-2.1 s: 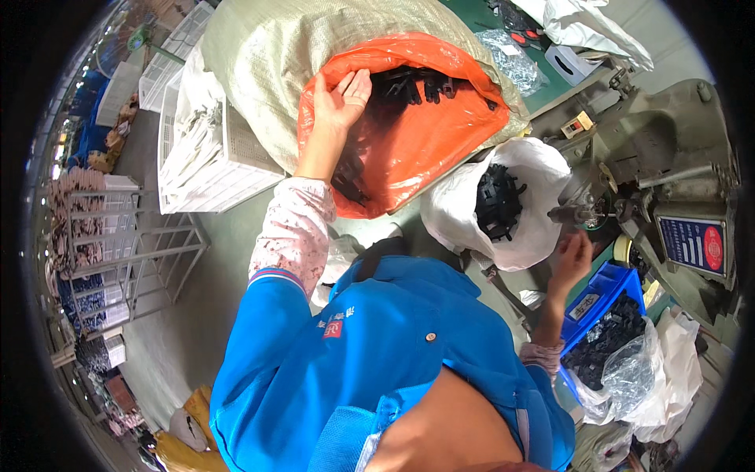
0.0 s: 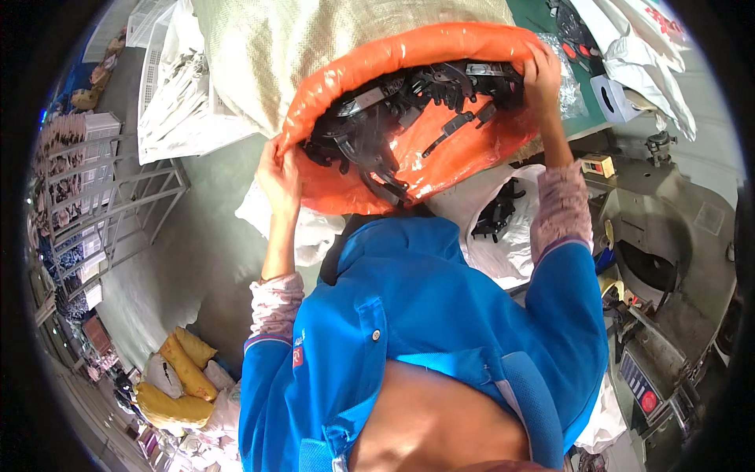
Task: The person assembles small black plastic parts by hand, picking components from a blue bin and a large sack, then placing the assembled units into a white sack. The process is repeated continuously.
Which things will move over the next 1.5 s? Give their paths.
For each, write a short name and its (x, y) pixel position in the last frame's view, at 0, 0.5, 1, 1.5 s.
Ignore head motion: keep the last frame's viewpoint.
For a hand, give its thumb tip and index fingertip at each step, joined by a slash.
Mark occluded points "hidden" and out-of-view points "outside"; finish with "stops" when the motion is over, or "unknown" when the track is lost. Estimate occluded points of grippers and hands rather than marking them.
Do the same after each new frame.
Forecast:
large woven sack with orange liner: (377, 88) (368, 82) (380, 84) (403, 58)
left hand: (297, 144)/(287, 132) (245, 119)/(255, 109) (255, 140)/(256, 135) (355, 120)/(358, 114)
right hand: (530, 57)/(535, 42) (514, 14)/(508, 13) (564, 118)/(568, 112) (539, 87)/(557, 76)

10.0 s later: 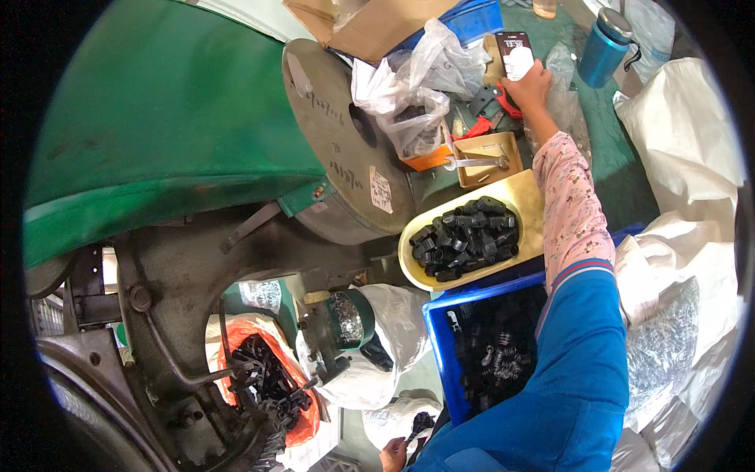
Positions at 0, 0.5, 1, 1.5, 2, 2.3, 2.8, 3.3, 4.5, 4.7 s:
left hand: (406, 441)/(403, 438) (405, 433)/(404, 429) (390, 427)/(389, 422) (404, 450)/(405, 447) (406, 447)/(407, 444) (407, 447)/(407, 444) (403, 437)/(405, 435) (398, 411)/(400, 407) (312, 395)/(307, 386) (323, 395)/(313, 387)
right hand: (502, 78)/(533, 63) (536, 14)/(541, 28) outside/(581, 3) (556, 30)/(555, 43) (562, 54)/(561, 68) (558, 64)/(558, 74) (555, 65)/(556, 72) (472, 195)/(481, 182) (412, 363)/(413, 353) (398, 381)/(399, 372)

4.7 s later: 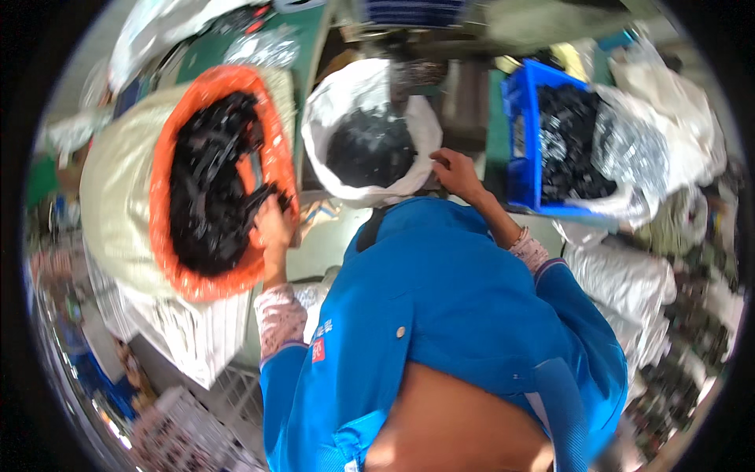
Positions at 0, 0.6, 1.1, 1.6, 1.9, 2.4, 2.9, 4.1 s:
curved black plastic strap: (265, 203) (348, 141) (493, 152) (496, 157) (472, 152) (442, 156) (386, 166) (390, 152)
small metal spring: hidden hidden hidden hidden hidden (475, 135) (413, 151) (416, 147)
left hand: (288, 210)/(276, 197) (369, 140)/(366, 131) (515, 147)/(508, 137) (512, 147)/(507, 141) (483, 127)/(480, 124) (447, 131)/(444, 126) (396, 145)/(394, 141) (412, 153)/(396, 145)
right hand: (434, 165)/(433, 158) (548, 122)/(551, 113) (548, 137)/(557, 126) (538, 132)/(539, 123) (527, 123)/(523, 116) (487, 138)/(480, 133) (424, 149)/(406, 129) (440, 140)/(429, 135)

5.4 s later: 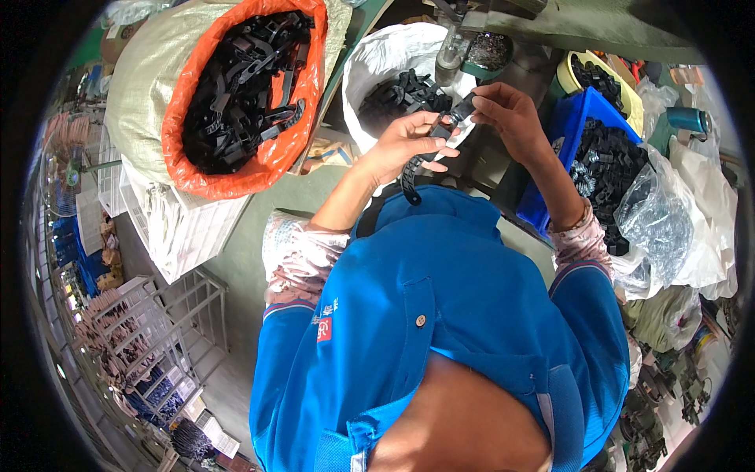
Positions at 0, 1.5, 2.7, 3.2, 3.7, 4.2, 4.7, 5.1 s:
curved black plastic strap: (434, 139) (469, 135) (444, 96) (440, 69) (442, 62) (451, 50) (453, 56) (454, 57)
small black plastic cap: hidden hidden (477, 88) (469, 73) (467, 66) (476, 54) (488, 65) (488, 68)
left hand: (443, 142)/(451, 124) (479, 145)/(457, 145) (441, 117)/(419, 111) (418, 84)/(429, 63) (420, 76)/(412, 66) (439, 65)/(439, 45) (421, 59)/(425, 48) (416, 59)/(421, 48)
right hand: (479, 100)/(473, 95) (614, 77)/(616, 76) (474, 100)/(474, 82) (467, 83)/(468, 66) (463, 76)/(464, 59) (471, 60)/(471, 49) (501, 58)/(497, 40) (489, 68)/(490, 54)

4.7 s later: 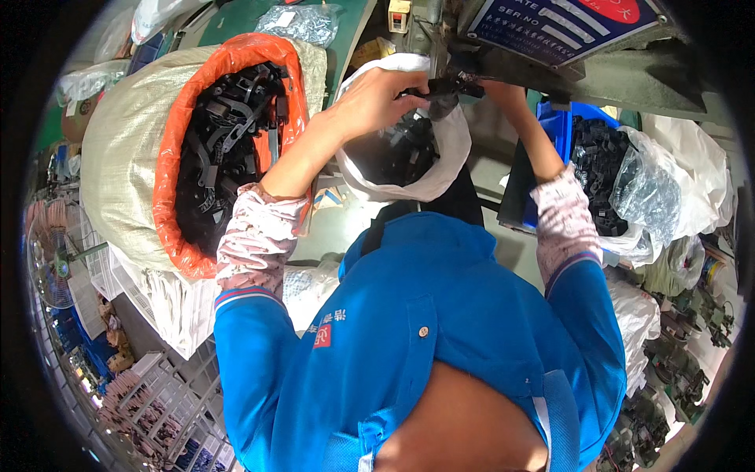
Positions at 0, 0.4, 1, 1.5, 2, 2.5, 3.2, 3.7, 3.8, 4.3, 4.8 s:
curved black plastic strap: (441, 88) (438, 86) (469, 94) (446, 98) hidden hidden hidden hidden hidden hidden hidden
curved black plastic strap: hidden hidden hidden (274, 167) (439, 196) (521, 173) (531, 167) (518, 169) (518, 169) (523, 167) (514, 170)
small metal spring: hidden hidden hidden hidden hidden hidden hidden (575, 147) (569, 163) (563, 174) hidden
left hand: (421, 103)/(421, 89) (417, 103)/(419, 90) (306, 159)/(298, 149) (267, 189)/(264, 181) (421, 188)/(425, 182) (526, 153)/(531, 151) (544, 177)/(541, 171) (528, 152)/(526, 146) (532, 153)/(529, 145) (546, 163)/(542, 155) (532, 168)/(530, 160)
right hand: (481, 77)/(474, 60) (466, 86)/(465, 72) (490, 81)/(490, 77) (465, 82)/(458, 76) (450, 154)/(445, 130) (530, 200)/(538, 191) (562, 195)/(564, 173) (571, 158)/(571, 149) (571, 167)/(570, 157) (561, 184)/(567, 161) (535, 177)/(557, 145)

